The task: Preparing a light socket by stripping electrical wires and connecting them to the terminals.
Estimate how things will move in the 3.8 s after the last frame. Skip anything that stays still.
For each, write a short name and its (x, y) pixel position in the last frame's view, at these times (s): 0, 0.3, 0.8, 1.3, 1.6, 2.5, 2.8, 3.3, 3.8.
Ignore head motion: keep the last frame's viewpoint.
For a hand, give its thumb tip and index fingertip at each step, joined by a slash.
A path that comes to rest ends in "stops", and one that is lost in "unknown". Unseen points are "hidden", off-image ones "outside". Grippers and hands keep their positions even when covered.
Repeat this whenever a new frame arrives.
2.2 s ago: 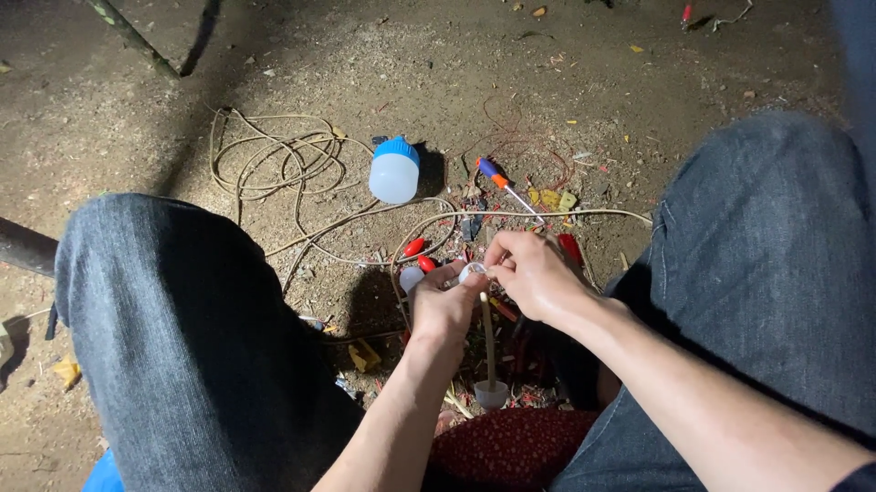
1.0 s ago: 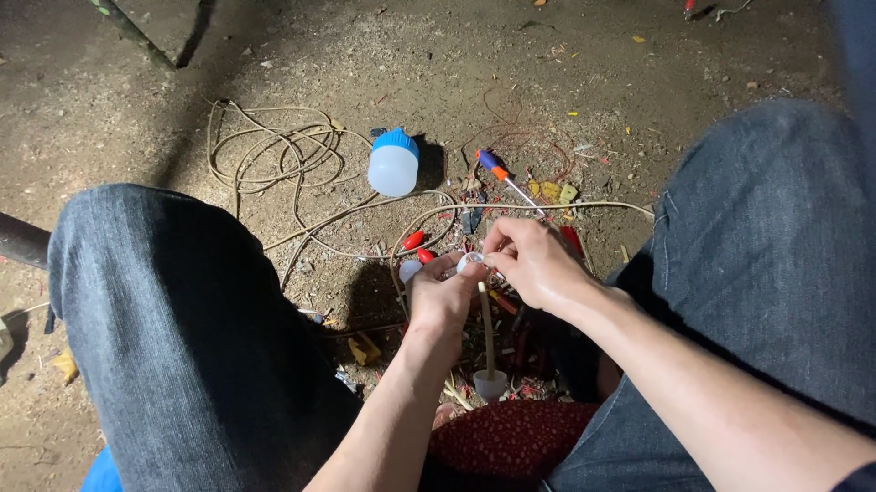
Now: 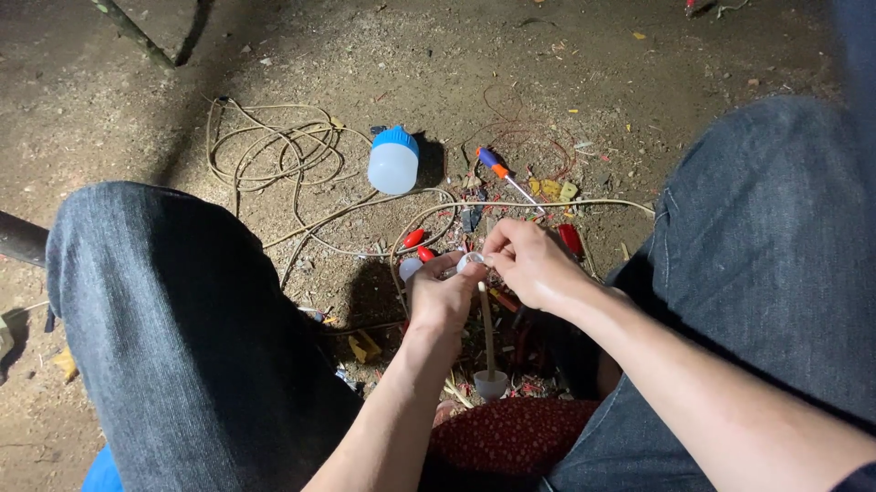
white light socket: (471, 262) (471, 262) (470, 263) (469, 264) (472, 268) (430, 283) (422, 301) (429, 271) (426, 265)
beige electrical cable: (489, 325) (487, 324) (488, 325) (486, 326) (489, 329) (457, 333) (447, 345) (450, 319) (448, 310)
white socket cap: (490, 384) (490, 382) (489, 383) (489, 384) (492, 389) (469, 374) (466, 390) (471, 369) (466, 355)
left hand: (477, 266)/(459, 260) (477, 267)/(458, 260) (477, 265)/(460, 259) (479, 264)/(459, 261) (482, 269)/(461, 261) (439, 265)/(420, 260) (423, 283)/(408, 285) (428, 265)/(419, 268) (427, 256)/(421, 260)
right hand: (498, 256)/(491, 256) (496, 255)/(489, 258) (503, 255)/(494, 259) (497, 254)/(486, 259) (496, 260)/(495, 269) (499, 212)/(501, 222) (521, 271)/(526, 278) (533, 324)/(537, 327) (509, 327)/(512, 338)

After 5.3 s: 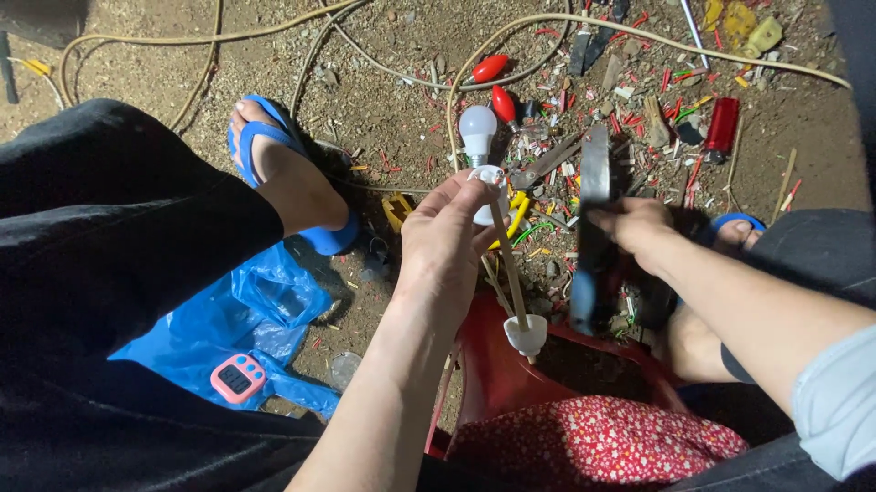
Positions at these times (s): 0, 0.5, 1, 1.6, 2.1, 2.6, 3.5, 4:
white light socket: (489, 189) (485, 190) (490, 186) (493, 161) (478, 162) stops
beige electrical cable: (509, 264) (507, 264) (510, 263) (511, 248) (496, 244) (495, 253) stops
white socket cap: (526, 333) (525, 333) (526, 333) (521, 315) (506, 312) (506, 322) stops
clear tester screwdriver: hidden hidden (658, 142) (630, 73) (604, 153) (604, 158) (597, 174) (588, 162)
knife with blue handle: (591, 230) (554, 239) stops
left hand: (495, 181)/(481, 176) (493, 184)/(478, 179) (500, 183)/(482, 174) (484, 164)/(481, 139) (480, 164)/(460, 142) (487, 169)/(466, 147) (489, 167)/(463, 144) (496, 171)/(471, 144)
right hand: (592, 216)/(607, 214) (594, 217)/(597, 210) (611, 182)/(631, 173) (658, 77)/(634, 59) (619, 157)/(602, 157) (625, 169)/(604, 166) (620, 196)/(608, 187) (627, 142)/(621, 154)

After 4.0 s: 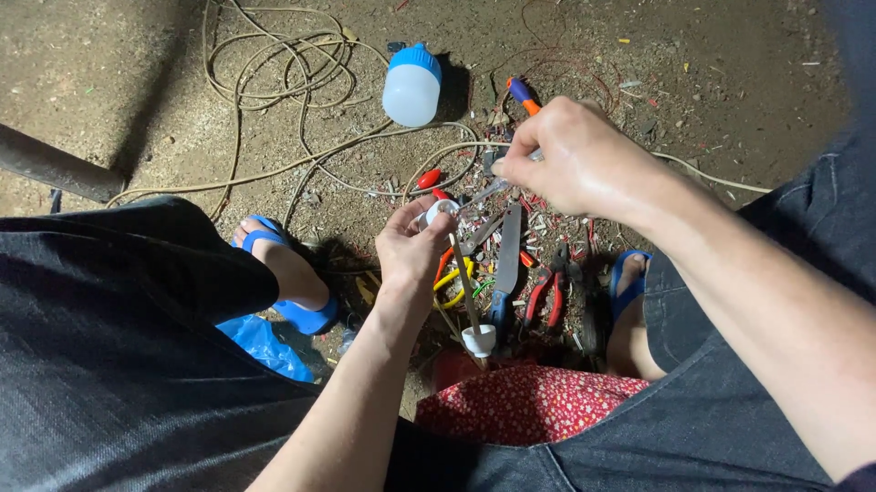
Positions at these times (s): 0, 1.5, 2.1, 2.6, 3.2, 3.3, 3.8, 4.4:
clear tester screwdriver: (498, 183) (507, 167) (501, 169) (497, 165) (499, 163) (496, 160) stops
right hand: (516, 167)/(518, 178) (509, 169)/(523, 162) (509, 174)/(515, 166) (502, 149)/(501, 147) (492, 156)/(501, 156) (487, 151)/(500, 155) (493, 147)/(495, 138) (494, 147)/(508, 149)

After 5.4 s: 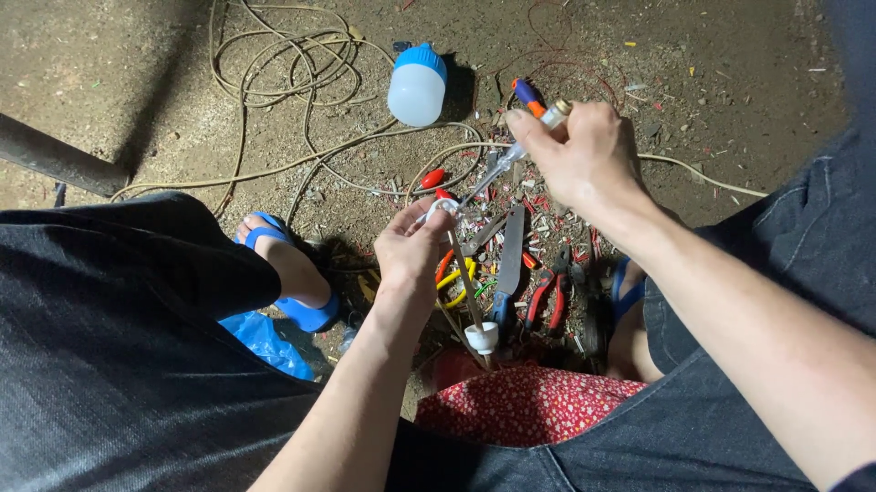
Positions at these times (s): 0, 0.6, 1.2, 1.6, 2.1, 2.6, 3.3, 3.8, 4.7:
beige electrical cable: (465, 277) (466, 282) (474, 276) (465, 272) (476, 262) (502, 276) (505, 282) (503, 279) (522, 264)
white socket cap: (482, 338) (485, 338) (487, 331) (478, 327) (494, 317) (513, 297) (509, 300) (507, 308) (529, 294)
clear tester screwdriver: (515, 152) (572, 243) hidden hidden hidden hidden hidden hidden hidden
left hand: (444, 214)/(435, 202) (446, 217)/(429, 213) (453, 211)/(441, 203) (451, 204)/(433, 191) (448, 203)/(435, 190) (435, 191)/(432, 178) (423, 198)/(431, 183) (430, 206)/(445, 202) (427, 194)/(438, 180)
right hand: (522, 123)/(545, 162) (588, 243)/(577, 249) (539, 204)/(536, 208) (473, 187)/(471, 188) (453, 215)/(468, 200) (453, 200)/(444, 184) (452, 189)/(451, 187) (455, 200)/(453, 198) (471, 200)/(464, 198)

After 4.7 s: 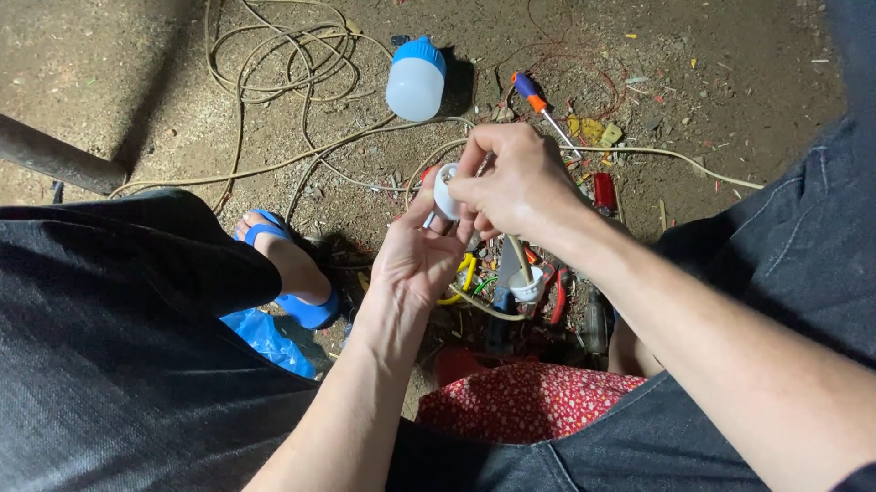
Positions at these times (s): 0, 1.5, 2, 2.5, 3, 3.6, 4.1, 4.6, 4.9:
beige electrical cable: (520, 254) (504, 239) (489, 246) (489, 247) (495, 252) (507, 248) (497, 252) (489, 254) (485, 255)
white socket cap: (527, 284) (515, 292) (504, 294) (510, 296) (512, 304) (526, 299) (516, 305) (507, 308) (505, 311)
left hand: (424, 186)/(435, 173) (429, 187)/(426, 170) (419, 192)/(419, 176) (412, 196)/(409, 171) (420, 197)/(424, 173) (429, 203)/(427, 174) (427, 205)/(426, 173) stops
right hand: (467, 190)/(460, 188) (471, 185)/(466, 180) (464, 196)/(454, 187) (461, 199)/(465, 167) (455, 210)/(481, 177) (465, 213)/(480, 178) (465, 211)/(480, 177) (460, 207)/(478, 178) (457, 207)/(476, 181)

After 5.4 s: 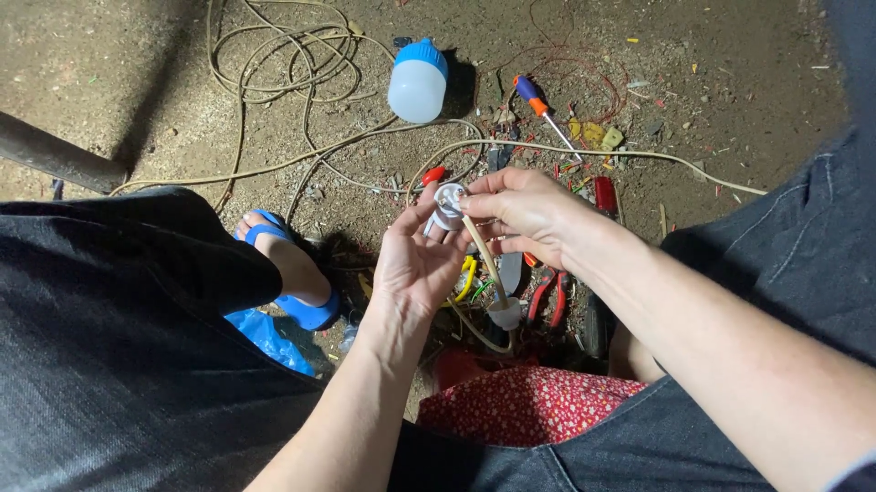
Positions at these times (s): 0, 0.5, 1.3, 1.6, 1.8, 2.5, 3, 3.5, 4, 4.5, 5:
white light socket: (450, 205) (451, 204) (454, 206) (456, 211) (457, 213) (460, 219) (465, 218) (466, 224) (458, 220) (433, 235) (421, 233)
beige electrical cable: (486, 257) (473, 263) (475, 269) (474, 274) (475, 276) (478, 285) (480, 286) (480, 287) (471, 284) (458, 287) (444, 284)
white socket cap: (505, 313) (491, 320) (486, 328) (483, 332) (484, 335) (485, 343) (487, 342) (486, 344) (479, 338) (477, 342) (469, 341)
left hand: (428, 207)/(431, 187) (430, 203)/(430, 187) (458, 202)/(442, 187) (453, 202)/(444, 192) (455, 205)/(446, 195) (462, 208)/(449, 202) (457, 203)/(449, 200) (458, 207)/(453, 203) (445, 207)/(433, 223) (417, 220)/(430, 234) (398, 223)/(415, 227)
right hand: (462, 206)/(474, 190) (462, 221)/(475, 191) (466, 221)/(457, 181) (466, 224)/(453, 187) (466, 224)/(456, 189) (454, 235)/(448, 191) (474, 243)/(458, 199) (455, 240)/(455, 195) (456, 232)/(477, 195) (448, 238)/(466, 216) (527, 287)/(530, 283)

